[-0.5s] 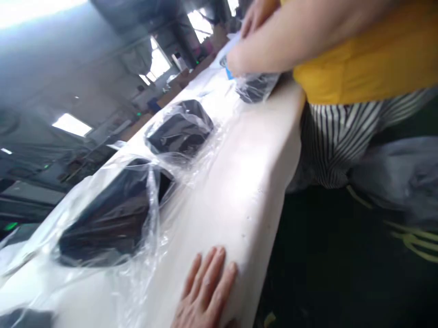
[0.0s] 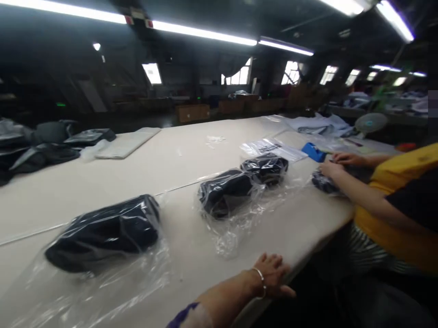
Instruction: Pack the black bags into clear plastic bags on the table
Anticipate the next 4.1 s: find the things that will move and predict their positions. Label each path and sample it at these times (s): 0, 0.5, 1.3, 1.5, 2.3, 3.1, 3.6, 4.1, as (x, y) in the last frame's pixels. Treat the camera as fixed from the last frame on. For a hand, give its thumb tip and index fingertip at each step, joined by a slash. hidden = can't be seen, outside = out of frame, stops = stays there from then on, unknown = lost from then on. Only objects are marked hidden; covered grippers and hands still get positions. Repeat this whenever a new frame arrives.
black bag in clear plastic: (106, 234) (100, 234) (108, 234) (118, 230) (126, 231) (99, 233) stops
clear plastic bag: (103, 264) (88, 274) (92, 275) (101, 271) (95, 284) (76, 263) (88, 265) (88, 265)
grey tape dispenser: hidden (208, 269) (164, 240) stops
left hand: (300, 299)/(294, 263) (110, 219)/(110, 204) (81, 307)/(86, 281) (22, 312)/(7, 310) outside outside outside outside

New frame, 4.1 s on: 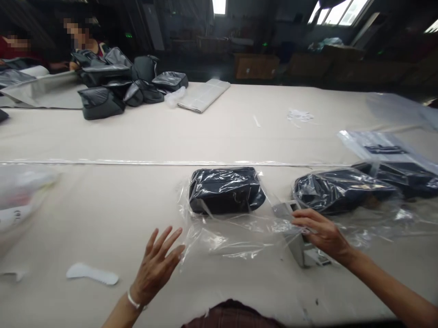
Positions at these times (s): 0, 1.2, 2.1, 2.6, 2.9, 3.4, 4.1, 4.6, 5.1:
black bag in clear plastic: (226, 190) (221, 195) (223, 198) (221, 201) (221, 200) (223, 200) (221, 199) (219, 202) (215, 202)
clear plastic bag: (226, 217) (219, 193) (221, 213) (217, 213) (219, 212) (222, 207) (220, 208) (218, 209) (213, 206)
left hand: (174, 253)/(184, 250) (151, 192)/(155, 193) (201, 218)/(200, 224) (201, 229)/(202, 231) (199, 229)/(204, 227) (159, 213)/(161, 215) (153, 200)/(155, 204) (172, 198)/(167, 199) (225, 222)/(230, 204)
right hand: (302, 228)/(294, 225) (283, 178)/(281, 186) (283, 224)/(282, 214) (264, 252)/(257, 208) (237, 230)/(234, 230) (279, 205)/(276, 211) (283, 198)/(280, 207) (260, 201)/(260, 213) (261, 203)/(259, 212)

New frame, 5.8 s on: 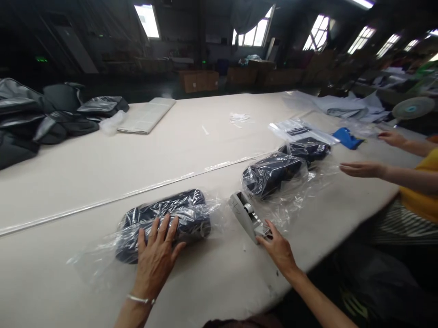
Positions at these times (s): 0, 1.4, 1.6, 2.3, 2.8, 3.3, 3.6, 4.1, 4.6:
clear plastic bag: (157, 230) (162, 229) (160, 230) (162, 227) (159, 223) (171, 224) (171, 227) (164, 228) (166, 227)
grey tape dispenser: (249, 217) (225, 198) stops
left hand: (178, 237)/(177, 217) (186, 242)/(178, 219) (188, 244)/(178, 219) (187, 245)/(177, 220) (163, 232)/(160, 225) (133, 239)/(138, 233) (135, 240)/(132, 232) stops
right hand: (257, 236)/(263, 220) (246, 206)/(251, 211) (212, 207)/(217, 209) (189, 196)/(184, 186) (236, 197)/(239, 202) (248, 210)/(251, 214) (247, 214)/(252, 216) (138, 238)/(140, 233) (139, 222)/(134, 201)

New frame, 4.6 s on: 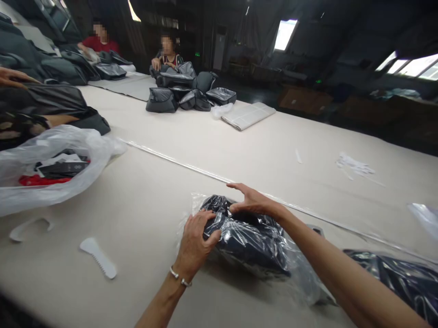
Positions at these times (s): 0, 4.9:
black bag in clear plastic: (397, 282) (233, 254)
left hand: (216, 230)/(216, 217) (193, 287)/(191, 256)
right hand: (226, 212)/(224, 187) (280, 308)/(277, 286)

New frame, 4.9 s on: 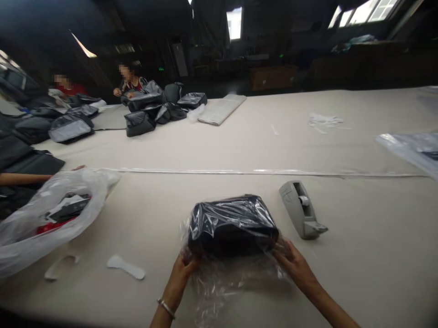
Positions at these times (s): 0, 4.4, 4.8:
black bag in clear plastic: (233, 227) (222, 237) (222, 213)
left hand: (201, 256)/(198, 239) (208, 314)/(211, 290) (207, 309)/(213, 295)
right hand: (276, 252)/(274, 239) (200, 255)/(185, 245) (211, 219)/(193, 212)

